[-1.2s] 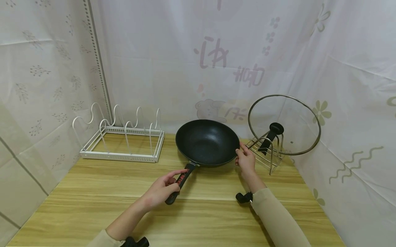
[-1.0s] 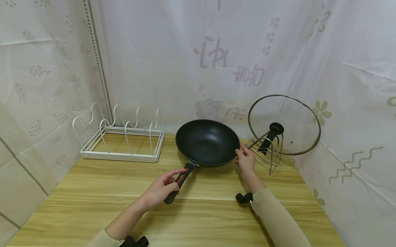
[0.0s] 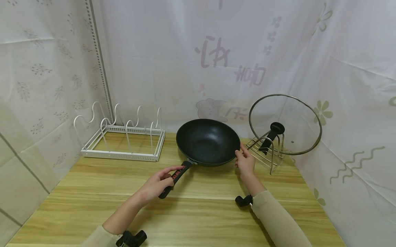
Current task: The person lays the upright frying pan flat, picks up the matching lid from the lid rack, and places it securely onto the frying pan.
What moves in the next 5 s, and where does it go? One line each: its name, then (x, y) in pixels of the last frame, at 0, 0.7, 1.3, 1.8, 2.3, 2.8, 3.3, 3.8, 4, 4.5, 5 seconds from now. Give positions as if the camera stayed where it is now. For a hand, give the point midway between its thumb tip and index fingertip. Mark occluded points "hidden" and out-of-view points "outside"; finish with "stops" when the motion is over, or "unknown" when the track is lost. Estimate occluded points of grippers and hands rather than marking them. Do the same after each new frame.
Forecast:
left hand: (173, 175) (168, 173) (165, 172) (162, 171) (160, 169) (158, 167) (155, 166) (153, 164) (152, 165) (150, 162) (149, 161)
right hand: (234, 147) (234, 148) (233, 150) (232, 150) (231, 151) (231, 152) (230, 152) (228, 153) stops

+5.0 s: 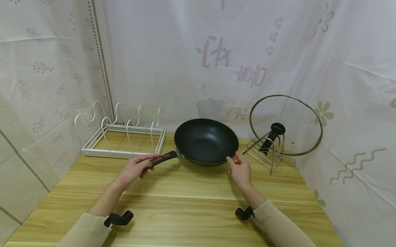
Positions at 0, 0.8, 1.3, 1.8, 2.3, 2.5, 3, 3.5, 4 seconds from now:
right hand: (227, 155) (227, 155) (226, 156) (227, 156) (230, 154) (230, 152) (247, 140) (264, 134) (271, 133)

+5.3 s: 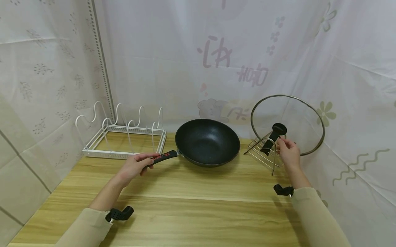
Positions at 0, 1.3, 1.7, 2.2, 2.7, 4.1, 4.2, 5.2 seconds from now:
glass lid with black handle: (287, 126) (287, 126) (287, 125) (287, 125) (288, 125) (296, 120) (297, 119) (312, 108)
right hand: (276, 139) (266, 135) (265, 134) (266, 134) (267, 133) (274, 129) (275, 128) (284, 119)

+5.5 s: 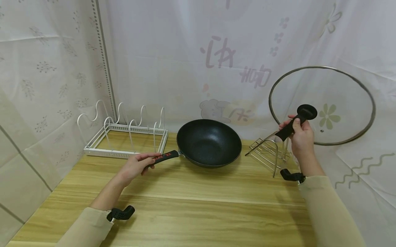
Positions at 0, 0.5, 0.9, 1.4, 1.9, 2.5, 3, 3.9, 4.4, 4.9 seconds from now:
glass lid with black handle: (321, 106) (318, 99) (315, 96) (306, 100) (294, 103) (283, 107) (274, 112) (257, 121) (250, 125) (244, 129)
right hand: (290, 117) (288, 112) (289, 109) (285, 111) (281, 112) (272, 114) (265, 117) (251, 123) (245, 126) (240, 129)

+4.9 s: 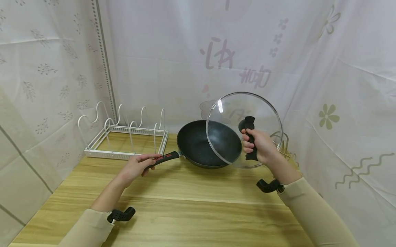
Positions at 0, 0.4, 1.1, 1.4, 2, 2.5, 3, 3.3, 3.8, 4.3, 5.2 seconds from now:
glass lid with black handle: (244, 130) (241, 133) (233, 138) (231, 140) (226, 144) (223, 146) (221, 146) (220, 144) (221, 141) (218, 141) (214, 141)
right hand: (240, 130) (237, 132) (231, 137) (228, 140) (223, 142) (220, 143) (218, 141) (217, 139) (217, 135) (213, 134) (207, 132)

